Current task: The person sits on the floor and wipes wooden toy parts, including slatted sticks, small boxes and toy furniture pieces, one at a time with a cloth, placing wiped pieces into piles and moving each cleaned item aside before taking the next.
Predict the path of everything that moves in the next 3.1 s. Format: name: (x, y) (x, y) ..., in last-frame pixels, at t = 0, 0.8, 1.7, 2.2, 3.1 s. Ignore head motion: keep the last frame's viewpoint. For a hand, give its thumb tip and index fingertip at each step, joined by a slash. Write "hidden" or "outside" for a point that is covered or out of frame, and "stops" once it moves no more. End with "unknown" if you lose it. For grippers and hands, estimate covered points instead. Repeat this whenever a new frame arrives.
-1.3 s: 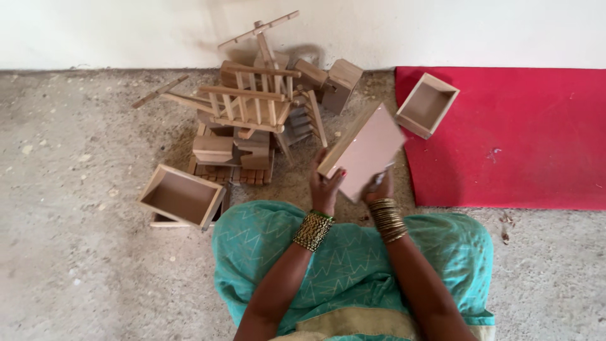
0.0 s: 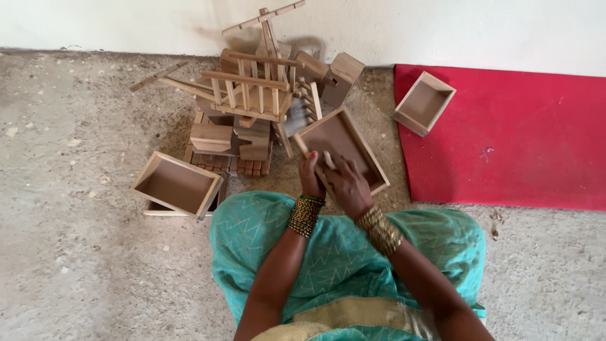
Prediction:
shallow wooden box: (343, 152) (171, 167) (181, 183) stops
small grey cloth: (329, 161) (412, 131) (414, 152) (414, 156) (368, 172)
left hand: (314, 149)/(316, 148) (141, 173)/(135, 178) (147, 164)/(114, 168) (303, 139)/(273, 122) (341, 174)/(330, 150)
right hand: (326, 179)/(324, 169) (408, 137)/(409, 124) (414, 151)/(414, 142) (418, 160)/(408, 150) (361, 182)/(360, 167)

